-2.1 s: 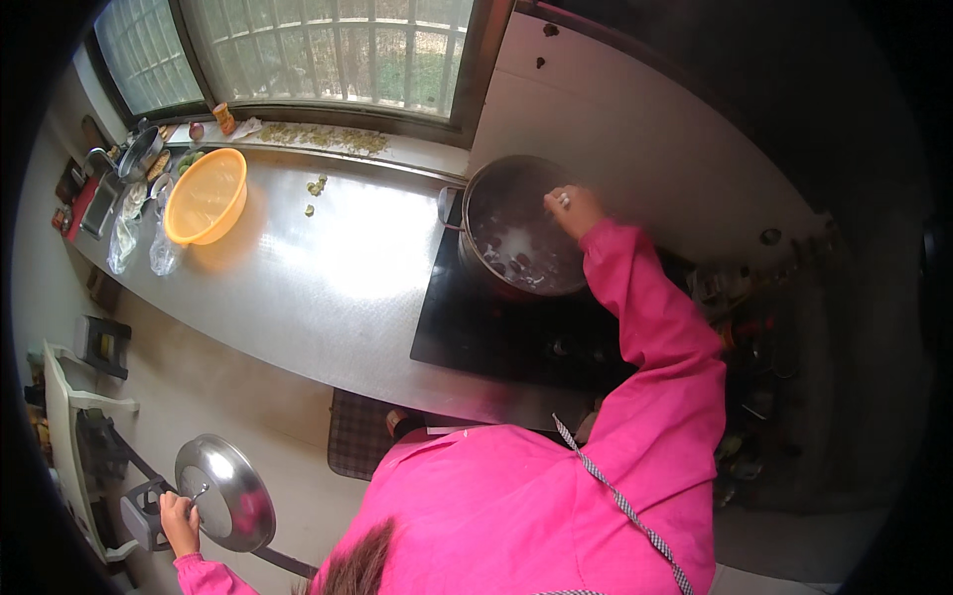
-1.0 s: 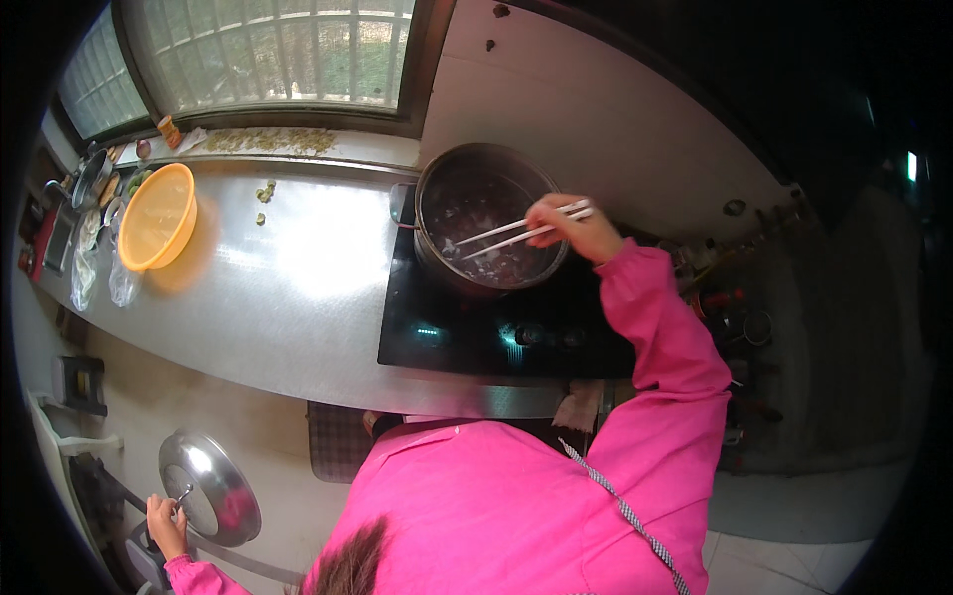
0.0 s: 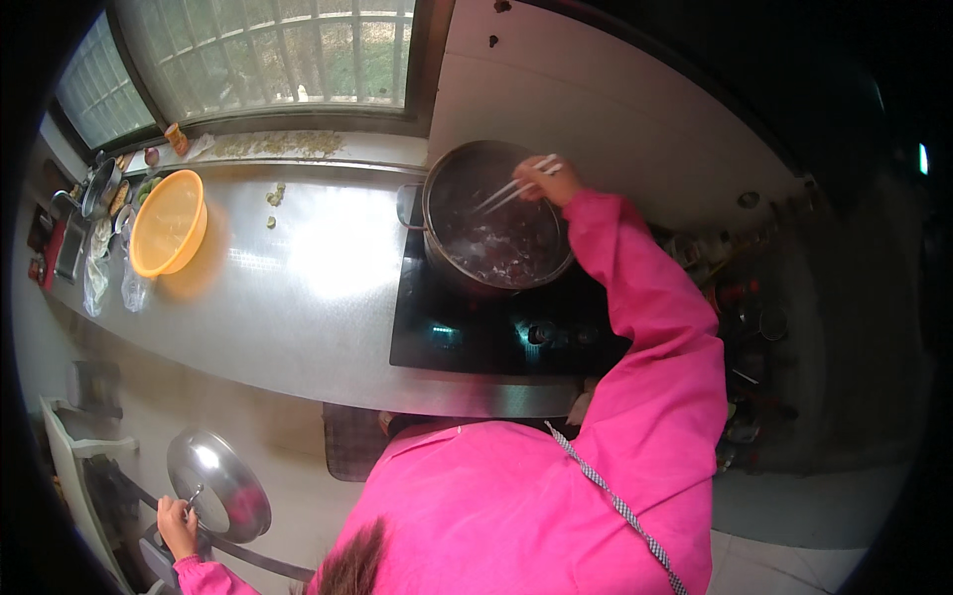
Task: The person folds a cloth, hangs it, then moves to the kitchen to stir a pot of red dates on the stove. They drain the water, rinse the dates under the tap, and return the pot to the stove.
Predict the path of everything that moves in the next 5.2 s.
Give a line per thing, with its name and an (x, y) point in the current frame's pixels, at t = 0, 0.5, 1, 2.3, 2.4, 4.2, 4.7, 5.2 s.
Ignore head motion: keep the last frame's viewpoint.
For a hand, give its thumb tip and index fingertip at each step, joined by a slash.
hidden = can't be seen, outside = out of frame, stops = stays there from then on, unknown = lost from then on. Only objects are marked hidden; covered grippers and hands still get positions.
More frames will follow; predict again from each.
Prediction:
domed steel pot lid: (219, 485) (223, 488) (220, 480) (226, 493) (226, 493) hidden hidden (233, 465)
pair of white chopsticks: (517, 184) (514, 182) (567, 200) (581, 191) (576, 194) hidden hidden (854, 171)
right hand: (519, 167)/(515, 175) (509, 179)/(506, 180) (564, 181)/(563, 191) (587, 173)/(581, 181) (576, 176)/(572, 186) unknown

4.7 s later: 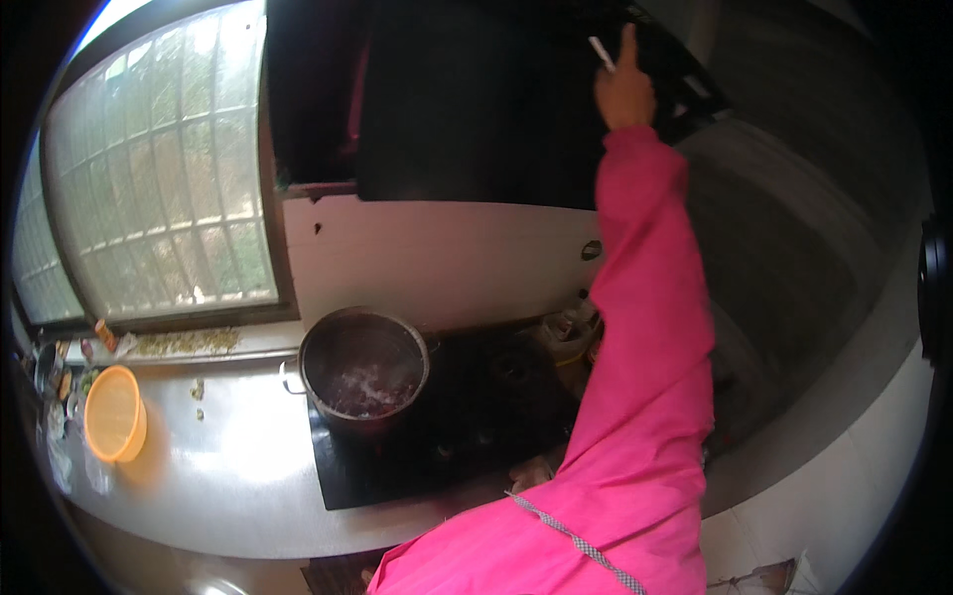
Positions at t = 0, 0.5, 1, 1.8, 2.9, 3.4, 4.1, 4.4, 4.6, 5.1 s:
steel pot with red dates: (365, 367) (365, 367) (365, 367) (365, 367) (360, 371) (244, 460) hidden hidden hidden hidden
domed steel pot lid: hidden outside (176, 444) (173, 409) (173, 409) (173, 409) (173, 409) (173, 409) hidden hidden
pair of white chopsticks: (605, 57) (596, 176) (570, 323) (459, 386) (470, 355) (348, 406) (136, 509) (92, 508) hidden hidden

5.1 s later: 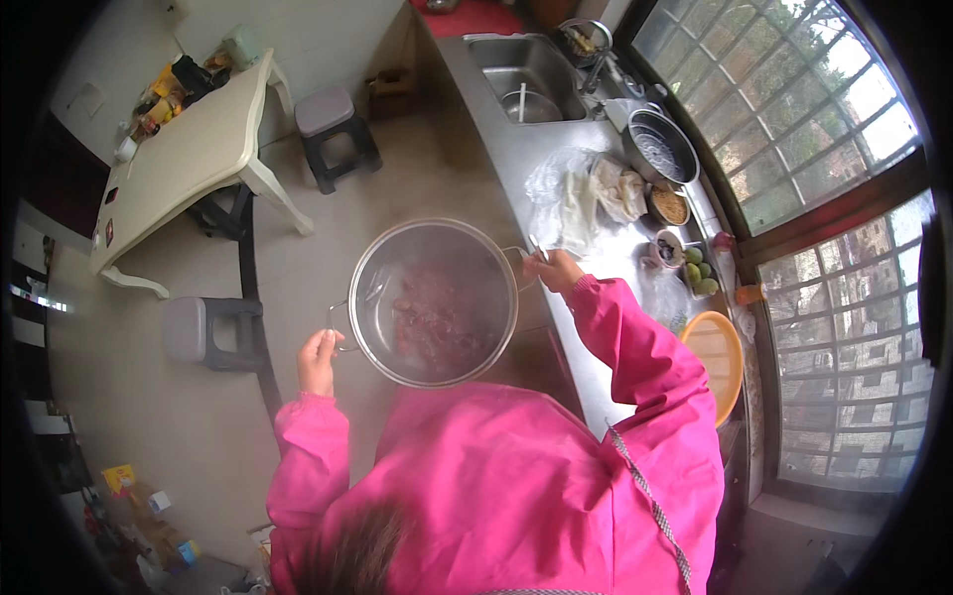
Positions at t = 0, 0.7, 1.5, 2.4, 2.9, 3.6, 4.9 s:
steel pot with red dates: (433, 302) (380, 169) (435, 102) (506, 72) (538, 79) (549, 89) (548, 89)
pair of white chopsticks: (541, 251) (482, 149) (521, 102) (592, 100) (627, 109) (634, 114) (636, 109)
left hand: (329, 330)/(339, 336) (297, 189)/(304, 197) (362, 106)/(366, 114) (450, 63)/(446, 68) (489, 80)/(483, 82) (498, 99)/(493, 99) (495, 102)/(489, 103)
right hand: (528, 260)/(530, 271) (469, 160)/(470, 171) (513, 107)/(514, 119) (580, 100)/(578, 111) (612, 107)/(608, 117) (621, 112)/(621, 123) (623, 109)/(625, 118)

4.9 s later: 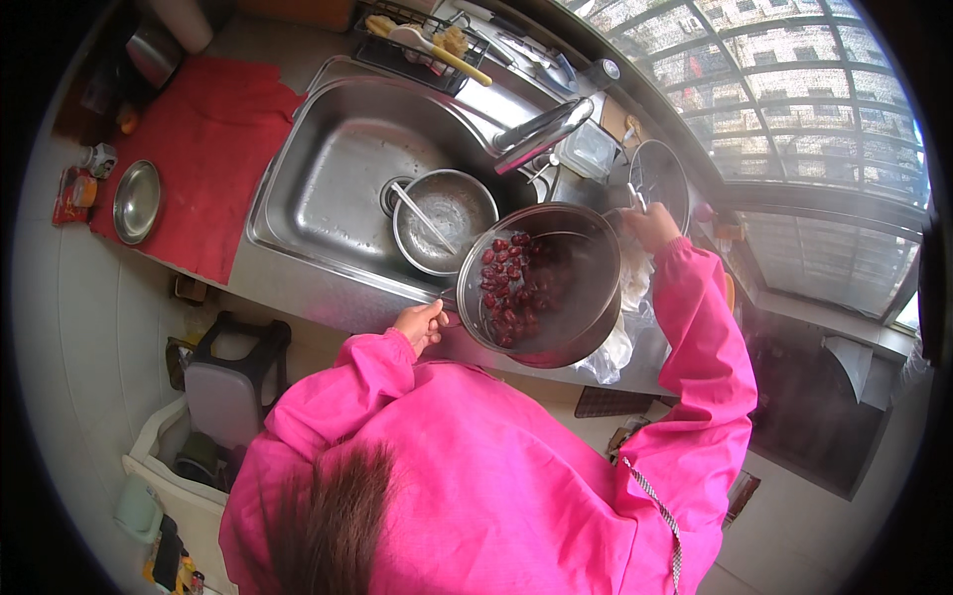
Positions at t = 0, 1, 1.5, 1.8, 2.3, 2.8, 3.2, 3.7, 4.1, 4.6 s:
steel pot with red dates: (539, 284) (544, 281) (545, 280) (545, 278) (521, 273) (498, 286) (522, 289) (542, 283) (552, 274) (551, 268)
pair of white chopsticks: (639, 199) (637, 190) (638, 185) (639, 183) (634, 236) (611, 231) (637, 224) (648, 203) (644, 177) (642, 171)
left hand: (439, 300)/(442, 317) (445, 303)/(448, 320) (447, 304)/(450, 321) (444, 300)/(448, 316) (400, 275)/(401, 300) (394, 282)/(399, 306) (416, 292)/(422, 310) (435, 290)/(436, 305) (450, 293)/(452, 309) (449, 290)/(452, 305)
right hand: (624, 212)/(632, 228) (623, 205)/(633, 223) (625, 202)/(635, 218) (630, 201)/(640, 218) (607, 240)/(605, 258) (602, 240)/(605, 260) (624, 234)/(632, 259) (633, 212)/(643, 236) (632, 194)/(644, 212) (630, 185)/(645, 204)

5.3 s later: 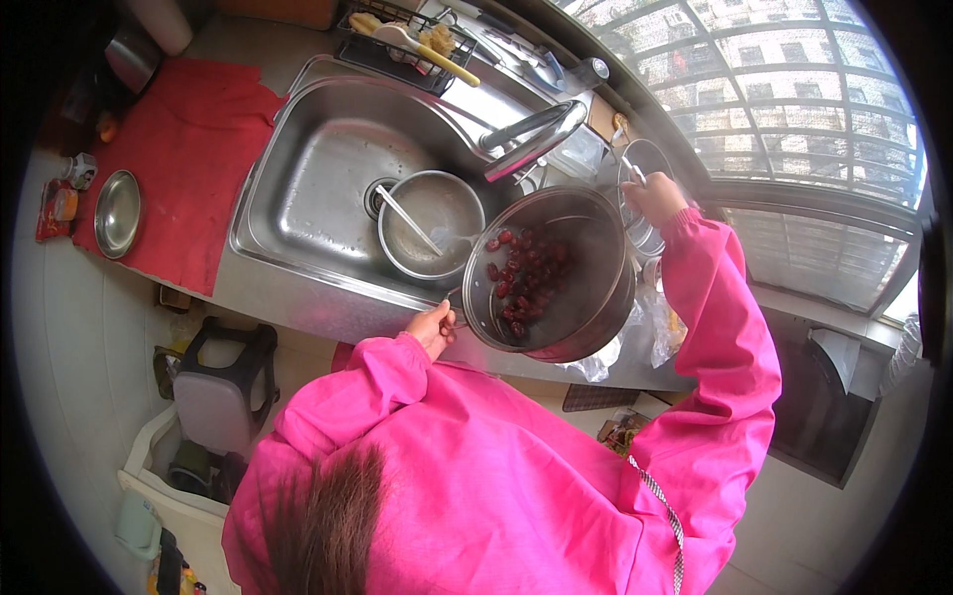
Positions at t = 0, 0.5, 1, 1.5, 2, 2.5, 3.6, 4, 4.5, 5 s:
steel pot with red dates: (548, 274) (553, 274) (557, 274) (562, 275) (568, 275) (570, 278) (562, 270) (583, 285) (554, 265) (583, 295)
pair of white chopsticks: (636, 173) (637, 168) (640, 169) (643, 169) (647, 168) (649, 167) (636, 153) (663, 178) (635, 155) (670, 200)
left hand: (444, 298)/(447, 316) (448, 301)/(452, 318) (453, 305)/(457, 320) (458, 306)/(462, 322) (462, 307)/(466, 323) unknown
right hand: (628, 188)/(636, 203) (629, 189)/(639, 202) (633, 187)/(641, 201) (637, 189)/(647, 202) (640, 185)/(653, 203) (642, 185)/(656, 203) (639, 179)/(645, 190) (656, 197)/(663, 212) (631, 174)/(639, 191) (661, 214)/(669, 231)

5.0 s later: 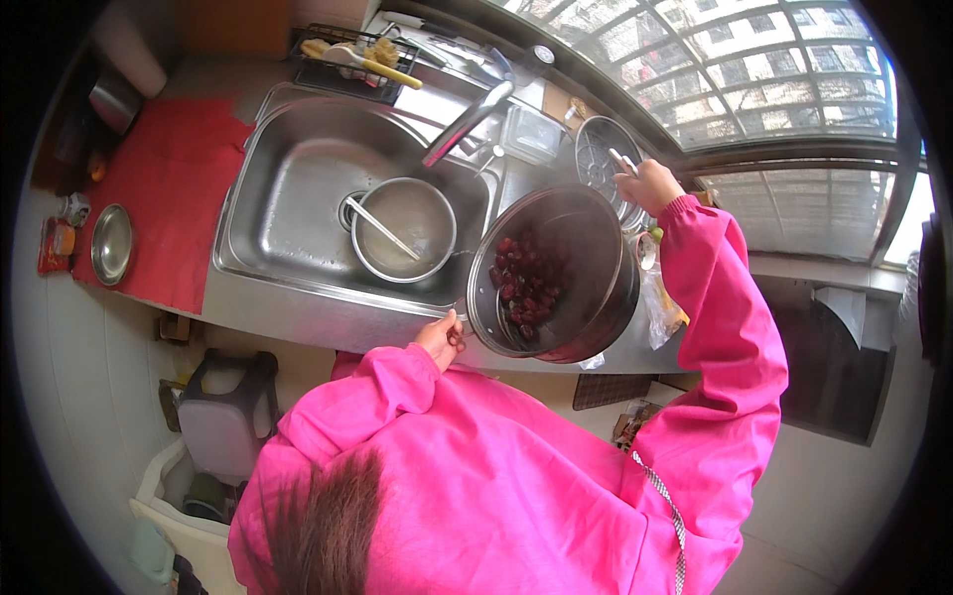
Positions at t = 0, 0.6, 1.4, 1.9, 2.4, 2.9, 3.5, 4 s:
steel pot with red dates: (552, 274) (536, 257) (532, 249) (511, 265) (470, 267) (420, 248) (385, 208) (384, 210)
pair of white chopsticks: (625, 164) (603, 138) (592, 127) (617, 202) (577, 250) (534, 200) (490, 150) (482, 163)
left hand: (450, 308)/(454, 324) (437, 304)/(441, 319) (430, 296)/(435, 312) (404, 278)/(409, 297) (359, 267)/(358, 298) (304, 271)/(318, 289) (277, 238)/(290, 249) (278, 234)/(289, 246)
right hand: (618, 179)/(631, 196) (599, 158)/(609, 173) (592, 150)/(602, 166) (608, 215)/(614, 234) (560, 254)/(558, 272) (514, 207)/(507, 217) (477, 159)/(483, 143) (473, 173)/(471, 156)

